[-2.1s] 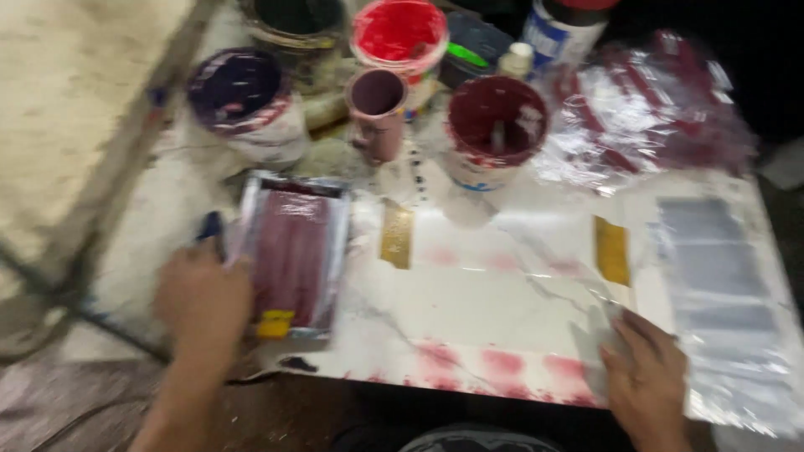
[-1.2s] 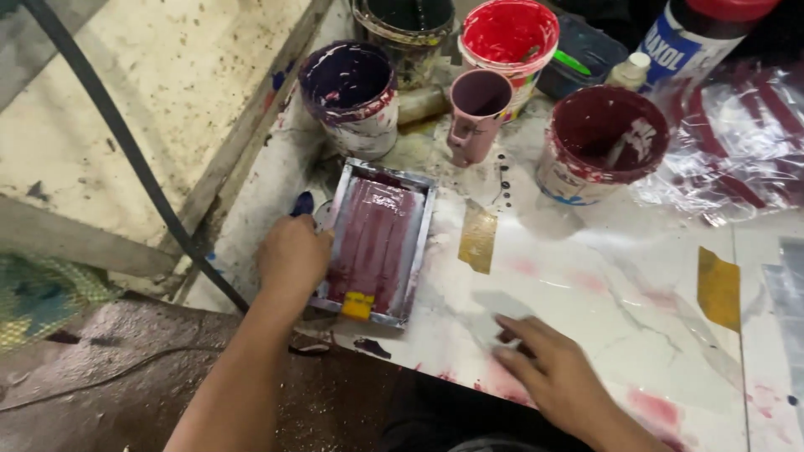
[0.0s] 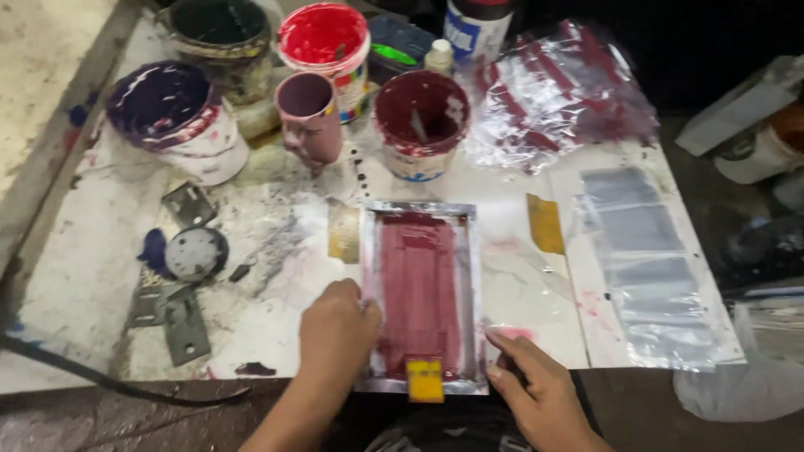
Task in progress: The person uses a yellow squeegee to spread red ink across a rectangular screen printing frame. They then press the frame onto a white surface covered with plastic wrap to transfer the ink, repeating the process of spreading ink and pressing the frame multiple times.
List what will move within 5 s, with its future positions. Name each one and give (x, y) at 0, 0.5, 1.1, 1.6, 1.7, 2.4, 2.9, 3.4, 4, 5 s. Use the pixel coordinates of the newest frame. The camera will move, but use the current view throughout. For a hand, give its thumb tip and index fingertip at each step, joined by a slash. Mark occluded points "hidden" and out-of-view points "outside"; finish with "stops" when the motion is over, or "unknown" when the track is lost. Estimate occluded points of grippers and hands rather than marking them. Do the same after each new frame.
metal screen printing frame: (421, 296) (499, 281) (507, 286) stops
yellow squeegee: (425, 380) (510, 354) (522, 361) (529, 361) stops
left hand: (368, 304)/(358, 307) (446, 289)/(438, 296) (464, 295)/(449, 282) stops
right hand: (493, 368)/(490, 333) (574, 362)/(568, 331) (591, 379)/(585, 349) (594, 384)/(589, 354) stops

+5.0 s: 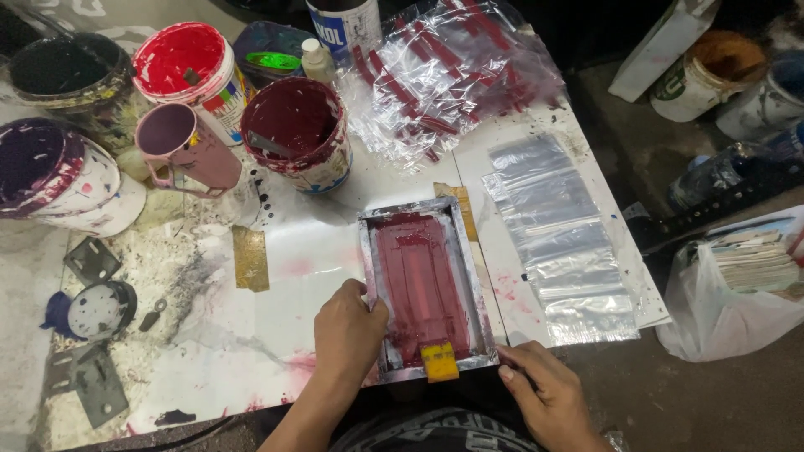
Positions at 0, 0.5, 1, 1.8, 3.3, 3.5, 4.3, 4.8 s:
yellow squeegee: (440, 362) (440, 362) (440, 362) (440, 362) (437, 340) (425, 318) (419, 237) (417, 229)
left hand: (377, 302)/(364, 293) (376, 303)/(364, 293) (375, 303)/(364, 294) (412, 359)/(367, 267) (400, 381)/(371, 269) stops
right hand: (505, 371)/(497, 347) (504, 372)/(498, 345) (505, 371)/(499, 344) (486, 365)/(486, 351) (434, 337)/(450, 341) (429, 320)/(429, 323) (425, 246)/(423, 228) (426, 237)/(426, 223)

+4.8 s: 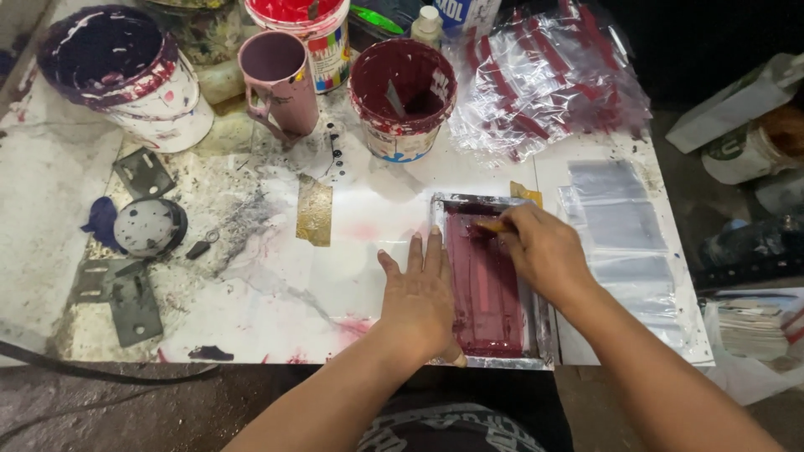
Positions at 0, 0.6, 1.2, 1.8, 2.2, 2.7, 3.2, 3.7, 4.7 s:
yellow squeegee: (492, 226) (483, 224) (480, 228) (487, 249) (497, 299) (495, 237) (488, 238) (498, 283) (479, 211)
right hand: (501, 235)/(505, 221) (482, 225)/(491, 225) (483, 232)/(488, 231) (490, 254)/(488, 252) (501, 293)/(496, 288) (494, 246)/(498, 230) (491, 247)/(492, 242) (498, 295)/(504, 285) (488, 214)/(490, 209)

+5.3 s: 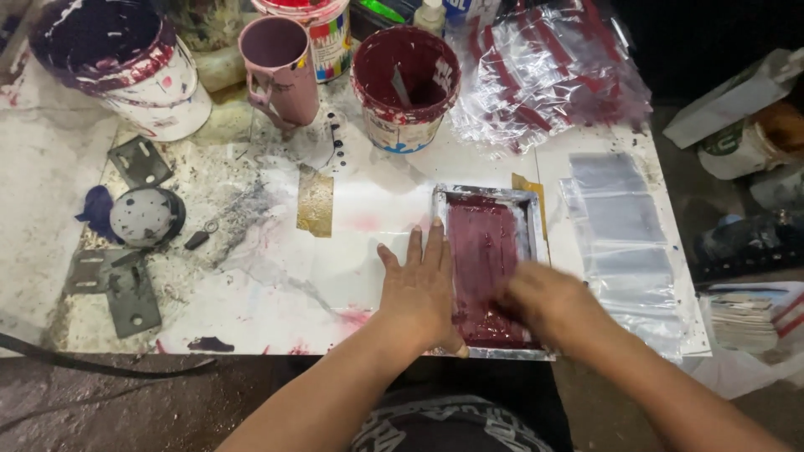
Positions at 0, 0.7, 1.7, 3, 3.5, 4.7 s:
yellow squeegee: (505, 300) (494, 199) (498, 314) (494, 199) (490, 305) (489, 221)
right hand: (502, 301)/(504, 296) (499, 203)/(501, 193) (501, 320)/(500, 318) (505, 208)/(506, 198) (497, 314)/(494, 312) (496, 229)/(495, 217)

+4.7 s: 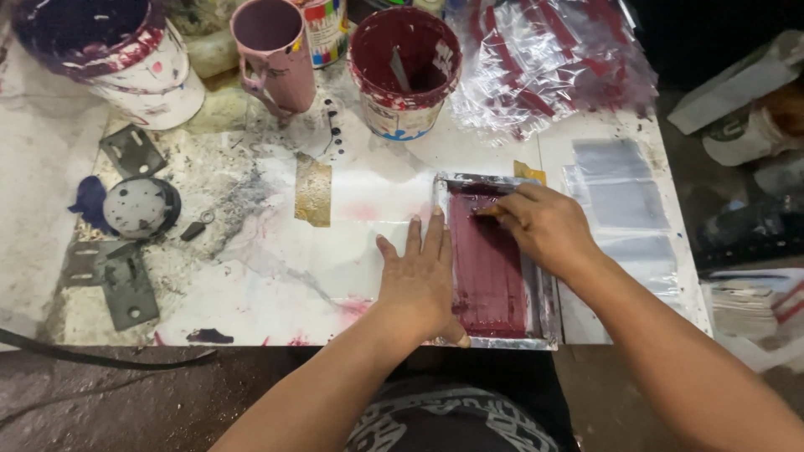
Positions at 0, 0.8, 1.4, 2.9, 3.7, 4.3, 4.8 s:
metal screen printing frame: (492, 260) (491, 262) (496, 262) (497, 262) (447, 256) (409, 265) (422, 266)
yellow squeegee: (491, 211) (492, 318) (491, 335) (497, 340) (440, 343) (411, 347) (422, 346)
left hand: (462, 346)/(445, 235) (464, 347)/(449, 230) (465, 327)/(451, 228) (444, 263)/(430, 269) (399, 252)/(378, 257) (356, 265)/(345, 273) (367, 264)/(358, 275)
right hand: (499, 220)/(498, 207) (499, 334)/(494, 324) (494, 346)/(496, 341) (565, 265)/(563, 271) (563, 265)/(566, 271) (542, 301)/(541, 288) (531, 332)/(529, 316)

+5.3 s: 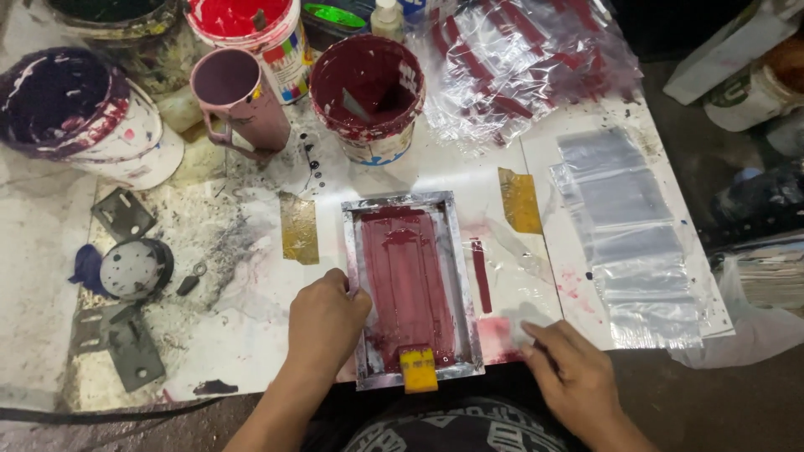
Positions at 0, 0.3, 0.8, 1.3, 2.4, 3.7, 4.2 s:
right hand: (525, 349)/(524, 324) (506, 376)/(500, 349) (504, 384)/(498, 354) (503, 382)/(498, 356) stops

